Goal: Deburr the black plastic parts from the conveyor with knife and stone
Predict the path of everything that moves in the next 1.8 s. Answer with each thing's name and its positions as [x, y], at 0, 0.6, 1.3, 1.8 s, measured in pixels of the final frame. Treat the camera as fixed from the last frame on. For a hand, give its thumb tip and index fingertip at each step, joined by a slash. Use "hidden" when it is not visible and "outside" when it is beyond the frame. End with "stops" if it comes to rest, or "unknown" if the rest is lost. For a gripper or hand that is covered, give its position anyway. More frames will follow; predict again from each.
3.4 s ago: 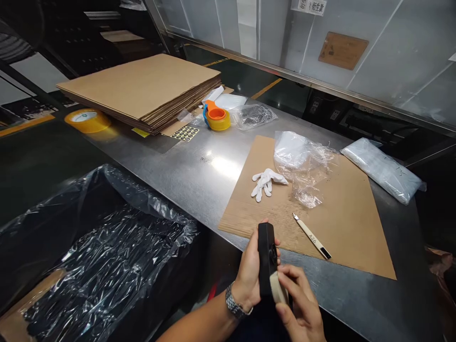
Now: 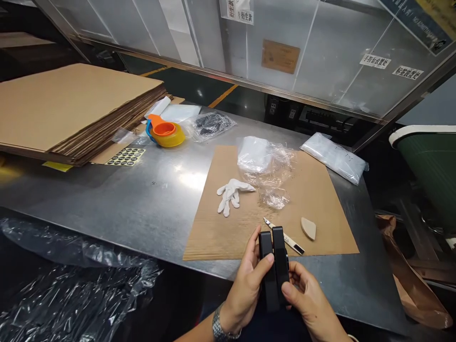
black plastic part: [269, 271] [266, 277] [263, 279] [256, 271]
black plastic part: [281, 265] [279, 271] [275, 275] [309, 244]
left hand: [270, 250]/[260, 227] [254, 247]/[258, 231] [261, 253]/[255, 233] [261, 254]/[258, 237]
right hand: [283, 284]/[279, 274] [278, 294]/[278, 280] [273, 298]/[275, 282] [308, 259]/[320, 247]

